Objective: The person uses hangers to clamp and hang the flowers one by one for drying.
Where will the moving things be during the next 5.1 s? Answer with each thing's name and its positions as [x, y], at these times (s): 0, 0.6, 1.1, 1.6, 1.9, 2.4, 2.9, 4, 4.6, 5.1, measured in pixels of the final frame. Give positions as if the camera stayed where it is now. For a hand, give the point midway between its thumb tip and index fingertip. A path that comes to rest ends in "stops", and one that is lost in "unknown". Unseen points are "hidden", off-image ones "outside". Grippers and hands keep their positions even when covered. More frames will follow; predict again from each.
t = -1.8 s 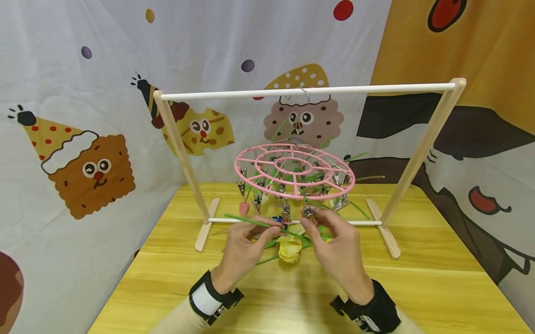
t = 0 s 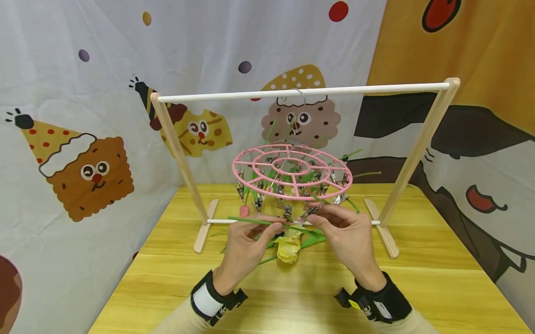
small yellow tulip: [293, 226] [292, 225] [293, 224] [292, 224] [291, 224] [292, 225] [304, 224] [335, 213] [343, 205] [347, 200]
left hand: [285, 225] [288, 225] [290, 223] [291, 222] [290, 222] [290, 223] [288, 228] [279, 240] [276, 244] [276, 248]
right hand: [314, 214] [312, 213] [313, 215] [312, 215] [312, 214] [315, 214] [319, 210] [335, 204] [350, 200] [355, 203]

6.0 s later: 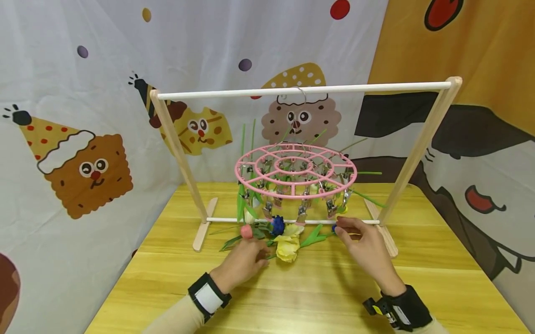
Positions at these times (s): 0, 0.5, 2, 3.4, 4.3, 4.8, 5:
blue tulip with green stem: [312, 238] [312, 238] [310, 255] [290, 241] [285, 237] stops
left hand: [271, 261] [272, 261] [272, 254] [279, 238] [271, 232] stops
right hand: [340, 225] [325, 237] [315, 258] [295, 243] [300, 229] [303, 225] [305, 222]

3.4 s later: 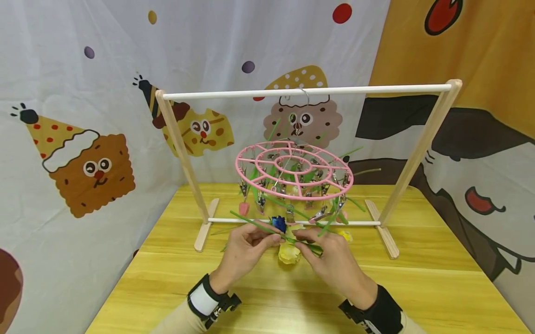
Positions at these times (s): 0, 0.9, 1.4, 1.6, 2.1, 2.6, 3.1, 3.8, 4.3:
left hand: [281, 237] [273, 231] [276, 231] [277, 230] [278, 229] [280, 228] stops
right hand: [298, 242] [303, 228] [306, 224] [307, 221] [312, 215] [308, 216] stops

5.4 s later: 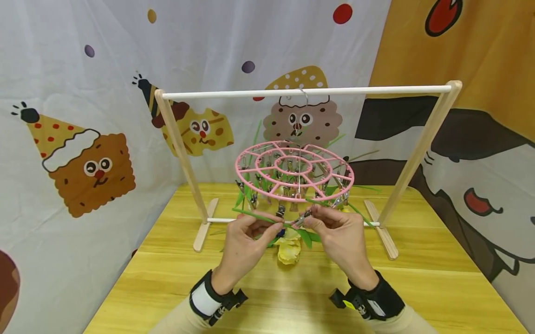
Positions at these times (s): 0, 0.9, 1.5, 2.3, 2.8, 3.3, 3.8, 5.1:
blue tulip with green stem: [297, 228] [301, 226] [306, 225] [324, 215] [333, 212] [340, 210] [328, 219] [328, 219]
left hand: [284, 225] [290, 224] [288, 227] [282, 235] [277, 238] [271, 242] [268, 245] [260, 256]
right hand: [310, 215] [310, 215] [311, 213] [324, 206] [339, 199] [351, 205] [357, 219] [302, 242]

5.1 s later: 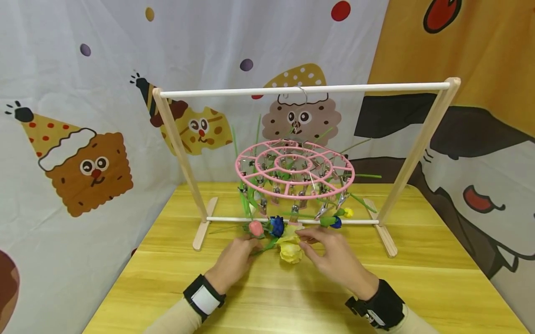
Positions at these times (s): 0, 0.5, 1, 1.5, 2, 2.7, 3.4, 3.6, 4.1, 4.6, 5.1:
large ruffled yellow flower: [290, 247] [292, 254] [300, 261] [306, 264] [305, 264] [305, 261] [310, 250] [313, 251] [316, 252] [313, 246] [314, 243]
left hand: [259, 255] [264, 253] [271, 250] [277, 248] [279, 242] [270, 231] [276, 234] [280, 233] [283, 229] [280, 224] [281, 221]
right hand: [300, 240] [296, 243] [289, 246] [290, 250] [293, 248] [295, 243] [319, 211] [320, 210] [311, 215] [308, 213] [313, 216]

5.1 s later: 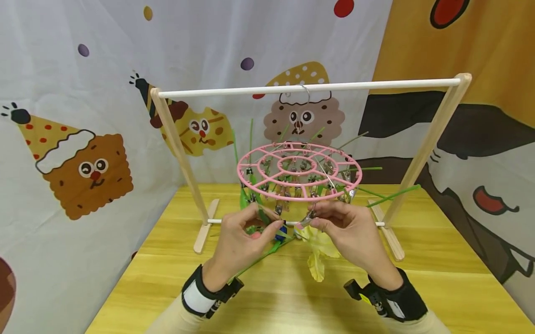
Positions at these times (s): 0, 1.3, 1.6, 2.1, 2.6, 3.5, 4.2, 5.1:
large ruffled yellow flower: [318, 248] [324, 253] [325, 253] [334, 257] [336, 254] [343, 247] [344, 237] [351, 229]
left hand: [283, 224] [287, 227] [287, 226] [286, 225] [279, 225] [265, 260] [249, 273] [255, 267]
right hand: [316, 218] [313, 223] [312, 221] [312, 216] [317, 213] [330, 210] [342, 205] [365, 208]

